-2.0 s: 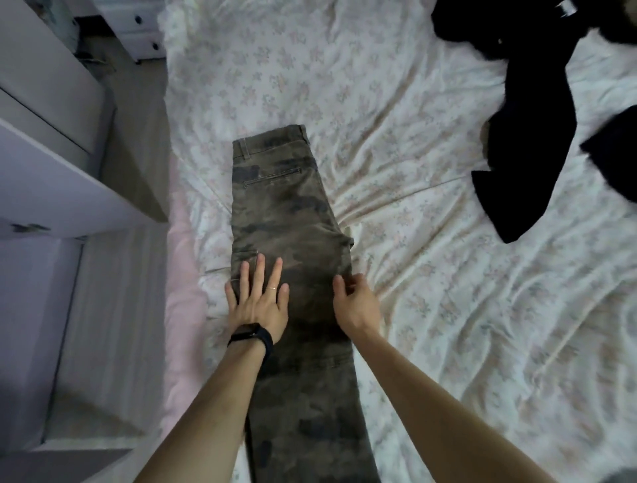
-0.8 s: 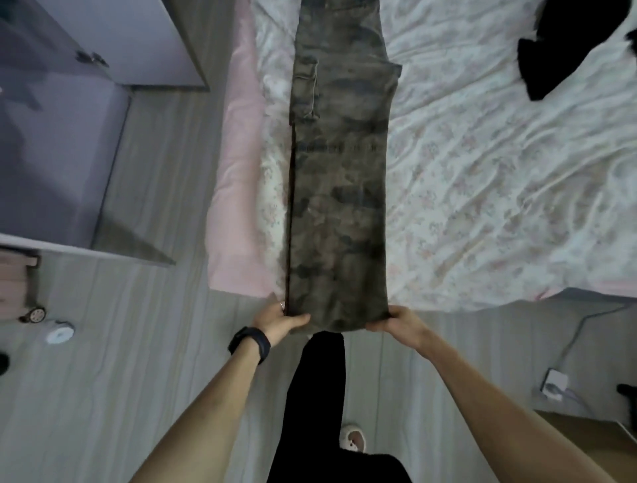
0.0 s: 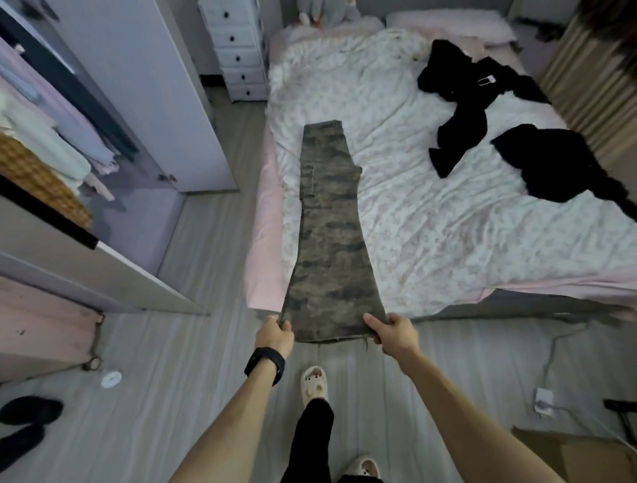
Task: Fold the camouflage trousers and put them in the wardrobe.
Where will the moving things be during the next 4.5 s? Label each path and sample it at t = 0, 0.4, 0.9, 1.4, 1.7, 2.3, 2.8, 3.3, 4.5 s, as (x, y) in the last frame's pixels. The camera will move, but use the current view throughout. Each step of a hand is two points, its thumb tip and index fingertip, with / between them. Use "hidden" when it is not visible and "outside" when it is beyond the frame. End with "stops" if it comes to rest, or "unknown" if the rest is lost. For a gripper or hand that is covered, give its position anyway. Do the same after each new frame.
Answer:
camouflage trousers: (330, 229) (328, 227) (328, 220) (340, 272) (338, 250) (329, 180) (330, 176) (329, 183) (329, 186)
left hand: (287, 322)/(280, 323) (293, 318)/(287, 317) (286, 309)/(285, 315) (290, 398)/(303, 387) (283, 322)/(293, 324) (299, 152)/(291, 166) (297, 132)/(294, 146) (300, 142)/(297, 153) (310, 215)/(300, 218)
right hand: (366, 315)/(373, 329) (384, 310)/(386, 308) (381, 305)/(386, 316) (403, 400)/(408, 397) (391, 322)/(387, 327) (373, 148)/(375, 164) (360, 122)/(364, 135) (349, 138)/(355, 149) (350, 211)/(367, 210)

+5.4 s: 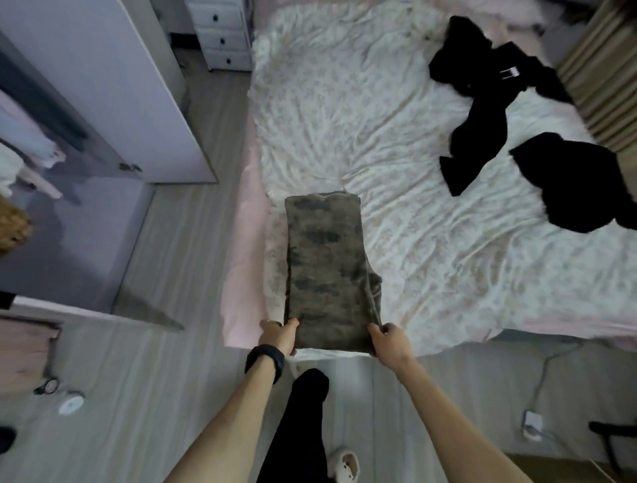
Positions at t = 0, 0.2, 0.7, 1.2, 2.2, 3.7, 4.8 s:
camouflage trousers: (328, 274) (335, 320) (330, 288) (326, 272) (329, 278) (361, 245) outside
left hand: (296, 323)/(283, 330) (292, 374)/(284, 356) (293, 292)/(299, 294) (298, 235)/(284, 231) (322, 251)/(310, 238) (331, 243)/(323, 224) unknown
right hand: (371, 327)/(377, 341) (381, 376)/(391, 373) (361, 291)/(364, 276) (346, 236)/(358, 231) (344, 281)/(360, 287) (393, 255)/(400, 232) outside

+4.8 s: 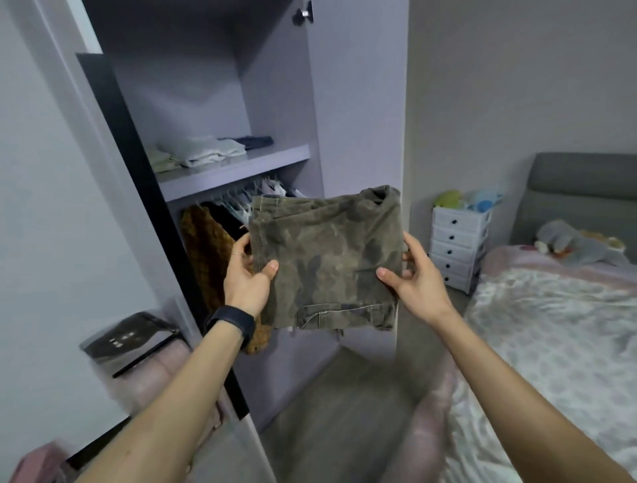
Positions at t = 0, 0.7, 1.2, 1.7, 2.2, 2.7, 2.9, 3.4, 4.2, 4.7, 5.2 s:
camouflage trousers: (326, 261) (291, 172) (276, 136) (241, 122) (228, 78) (243, 120) (239, 128) (244, 135) (236, 129) (245, 125) (245, 125)
left hand: (277, 260)/(256, 231) (245, 171)/(228, 152) (242, 136)/(227, 121) (212, 118)/(195, 107) (205, 78)/(190, 68) (221, 117)/(217, 122) (219, 127)/(215, 130) (238, 115)/(228, 119) (240, 128)/(234, 129) (242, 131)/(236, 127) (220, 160)/(207, 152)
right hand: (382, 271)/(394, 232) (328, 173)/(337, 139) (302, 134)/(305, 111) (264, 119)/(265, 101) (252, 75)/(255, 56) (258, 106)/(258, 99) (254, 116)/(255, 116) (236, 116)/(235, 113) (249, 130)/(249, 128) (254, 136)/(254, 129) (242, 147)/(234, 143)

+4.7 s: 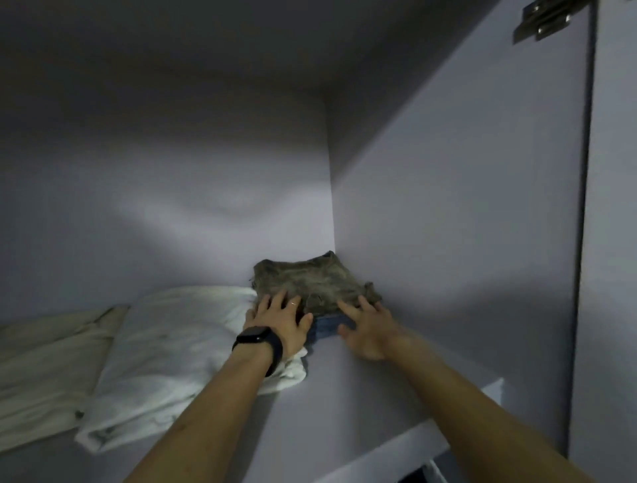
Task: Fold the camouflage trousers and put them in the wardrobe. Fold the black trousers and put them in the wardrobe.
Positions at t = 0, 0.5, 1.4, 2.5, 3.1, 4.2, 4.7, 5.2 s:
left hand: (309, 313)/(299, 294) outside unknown
right hand: (337, 324)/(339, 299) outside unknown

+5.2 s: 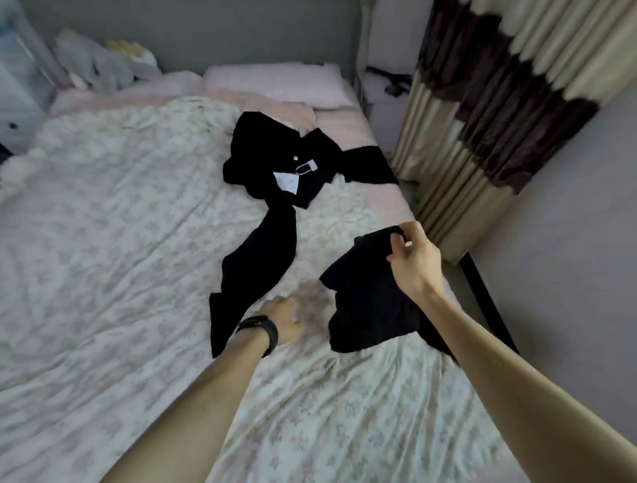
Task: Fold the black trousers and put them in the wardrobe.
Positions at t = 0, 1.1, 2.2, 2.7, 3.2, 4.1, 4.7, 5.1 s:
black drawstring trousers: (376, 294) hidden hidden hidden hidden hidden hidden outside

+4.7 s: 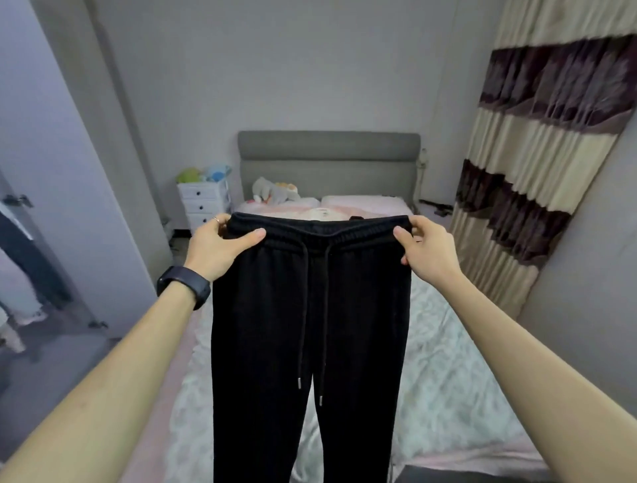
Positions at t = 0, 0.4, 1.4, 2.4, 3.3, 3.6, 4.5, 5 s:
black drawstring trousers: (313, 354) (293, 286) (306, 329) (310, 347) (312, 353) (312, 355) (275, 358) (270, 358)
left hand: (266, 230)/(251, 225) (272, 236)/(261, 233) (292, 298)/(286, 286) (378, 427)/(361, 442) (374, 424)/(354, 440) (370, 449)/(353, 446) (229, 479)/(233, 475) (235, 443)/(234, 441)
right hand: (400, 226)/(400, 226) (346, 236)/(346, 235) (321, 299)/(328, 288) (362, 393)/(373, 395) (365, 402)/(373, 404) (367, 401)/(372, 398) (258, 390)/(264, 392) (254, 382)/(266, 385)

